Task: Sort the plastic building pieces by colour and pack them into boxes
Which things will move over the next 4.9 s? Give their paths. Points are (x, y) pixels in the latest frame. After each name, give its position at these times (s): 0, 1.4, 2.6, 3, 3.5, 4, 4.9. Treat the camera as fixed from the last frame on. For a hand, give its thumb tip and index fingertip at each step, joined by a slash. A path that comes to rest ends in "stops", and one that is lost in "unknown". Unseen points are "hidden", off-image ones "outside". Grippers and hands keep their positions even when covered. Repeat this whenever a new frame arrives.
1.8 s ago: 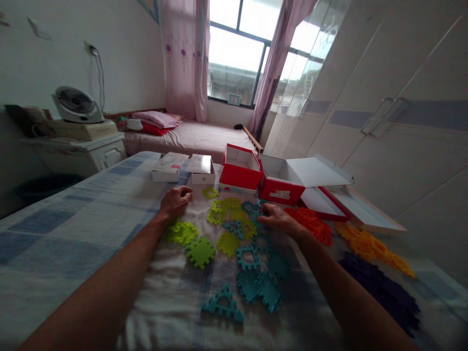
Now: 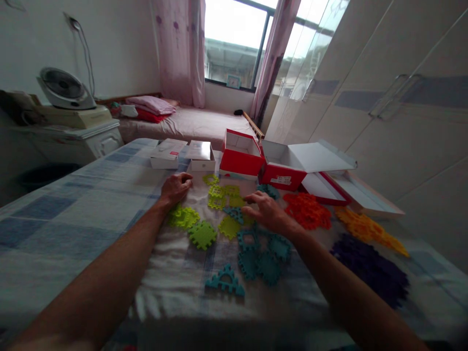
small teal triangular piece: (234, 214) (269, 225) (251, 191) stops
teal toothed tile: (279, 248) (279, 248) (280, 249) (291, 252) (280, 275) (267, 201) (268, 204)
teal square tile: (269, 267) (269, 267) (269, 267) (269, 267) (271, 274) (265, 201) (267, 201)
left hand: (190, 182)/(192, 179) (190, 182)/(192, 179) (190, 183)/(192, 179) (190, 183)/(192, 179) (190, 183)/(193, 179) (190, 182)/(193, 179) (167, 173)/(172, 170)
right hand: (243, 208)/(243, 202) (270, 229)/(269, 223) (281, 260)/(272, 238) (290, 247)/(287, 245) (280, 277)/(271, 270) (269, 200)/(264, 191) (258, 248)/(255, 247)

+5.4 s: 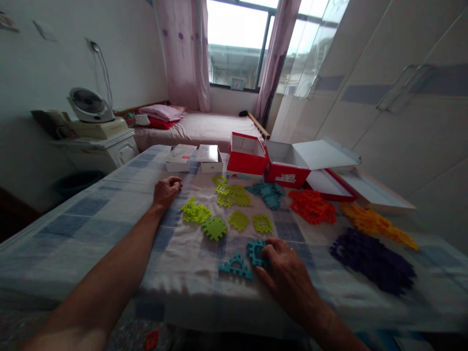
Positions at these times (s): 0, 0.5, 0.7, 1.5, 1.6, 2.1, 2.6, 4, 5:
teal square frame piece: (258, 253) (259, 256) (258, 258) (270, 189) (269, 191) (269, 191) hidden hidden hidden
teal solid toothed tile: (258, 255) (259, 259) (257, 261) (270, 190) (269, 193) (269, 193) hidden hidden hidden
teal triangular arch piece: (236, 267) (236, 267) (236, 267) (236, 267) (236, 267) (235, 264) (275, 192) (272, 189) (272, 189)
lime toothed square tile: (196, 213) (196, 213) (196, 213) (196, 213) (196, 213) (196, 213) (196, 213) (200, 214) (224, 215)
left hand: (178, 184)/(182, 181) (179, 184)/(182, 181) (179, 185)/(182, 182) (180, 185)/(182, 182) (180, 185)/(183, 182) (181, 185)/(182, 182) (181, 185)/(182, 182) (207, 209)/(205, 198) (224, 193)/(229, 189)
right hand: (261, 266)/(263, 260) (262, 274)/(259, 251) (263, 271)/(259, 249) (269, 187)/(277, 177) (270, 187)/(275, 179) (239, 275)/(236, 262) (283, 191)/(286, 190) (269, 206)/(264, 203) (265, 209)/(262, 214)

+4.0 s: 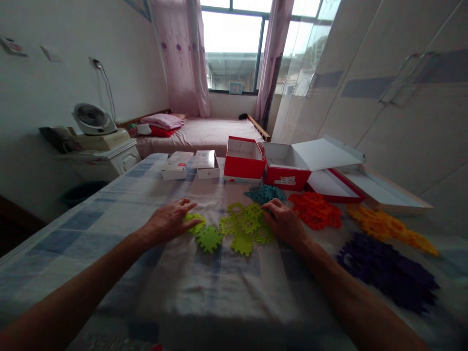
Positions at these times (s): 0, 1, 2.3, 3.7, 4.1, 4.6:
lime toothed square tile: (195, 223) (220, 224) stops
lime openwork piece: (250, 220) (250, 220) (250, 220) (250, 205) (241, 196) (240, 198)
left hand: (202, 218)/(201, 206) (219, 201)/(226, 196) (253, 210)/(258, 195) (247, 213)/(251, 201) (242, 201)/(239, 195) (237, 198)/(242, 190)
right hand: (268, 212)/(262, 209) (264, 216)/(261, 221) (277, 207)/(273, 200) stops

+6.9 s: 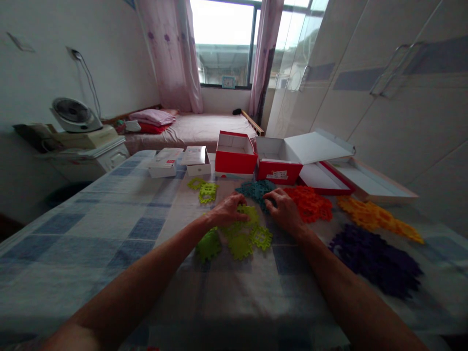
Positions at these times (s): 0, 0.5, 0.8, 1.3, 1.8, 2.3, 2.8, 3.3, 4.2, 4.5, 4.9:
green gear piece: (208, 245) (208, 245) (208, 245) (208, 245) (205, 247) (204, 256) (202, 254) (201, 201) stops
lime toothed square tile: (209, 222) (209, 222) (209, 222) (209, 222) (209, 222) (209, 222) (209, 222) (210, 221) (200, 225) (197, 227) (197, 227)
lime arch piece: (229, 228) (229, 228) (229, 228) (229, 228) (229, 228) (229, 228) (229, 228) (229, 228) (224, 214) (233, 216) (233, 216)
lime toothed piece: (248, 213) (217, 182) (208, 191) (208, 191) (208, 191) (208, 191) (208, 191) (208, 191) (208, 191) hidden hidden
left hand: (249, 220)/(246, 209) (221, 182)/(219, 178) (216, 211)/(218, 194) (207, 259)/(208, 238) (204, 252)/(205, 236) (203, 258)/(202, 243) (204, 253)/(202, 238) (215, 228)/(223, 214) (213, 218)/(226, 217) (259, 265)/(271, 241) (227, 197)/(226, 193)
right hand: (267, 200)/(263, 199) (267, 200)/(264, 200) (267, 200)/(264, 199) (267, 201)/(263, 199) (266, 201)/(263, 200) (267, 201)/(263, 200) (266, 201)/(262, 200) (267, 201)/(263, 200) (268, 200)/(264, 199) (276, 196)/(271, 192) (273, 198)/(269, 194)

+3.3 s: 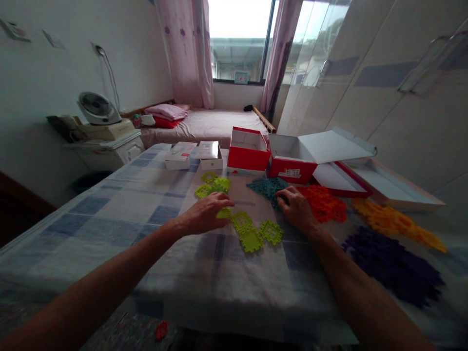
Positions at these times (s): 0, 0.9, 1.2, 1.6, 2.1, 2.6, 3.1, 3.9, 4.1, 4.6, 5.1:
lime toothed square tile: (223, 214) (215, 217) (211, 218) (211, 218) (211, 218) (211, 218) (211, 218) (211, 218) (211, 218) hidden hidden
lime arch piece: (242, 221) (235, 208) (245, 211) (245, 211) (245, 211) (245, 211) hidden hidden hidden hidden hidden
yellow toothed piece: hidden hidden hidden hidden hidden hidden hidden (412, 226) (415, 232) (421, 225) (428, 226)
left hand: (227, 221)/(235, 208) (225, 211)/(237, 211) (270, 259)/(282, 237) (239, 192)/(238, 188) (231, 185)/(225, 176) (236, 200)/(234, 192) (258, 225)/(262, 220) (295, 226)/(295, 229) stops
right hand: (279, 199)/(274, 198) (279, 198)/(275, 197) (288, 194)/(283, 190) (285, 196)/(280, 192) (280, 198)/(276, 194) (282, 198)/(277, 193) (283, 199)/(277, 194) (426, 224)/(414, 215) (426, 244)/(417, 232) (425, 224)/(411, 228) (417, 225)/(417, 224)

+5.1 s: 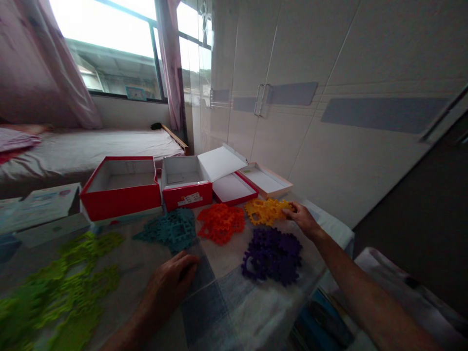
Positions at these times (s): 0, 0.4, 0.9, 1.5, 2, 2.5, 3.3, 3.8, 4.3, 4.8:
yellow toothed piece: (286, 208) (291, 209) (280, 212) (284, 213) (295, 208) (273, 189) (251, 182) (250, 178) (261, 185) (261, 185)
right hand: (281, 209)/(282, 208) (292, 210)/(292, 207) (281, 217)/(280, 213) (285, 217)/(285, 213) (297, 207)/(295, 201) (275, 186)/(273, 184) (256, 187)/(257, 179) (250, 180)/(250, 177) (272, 191)/(274, 192) (282, 196)/(281, 198)

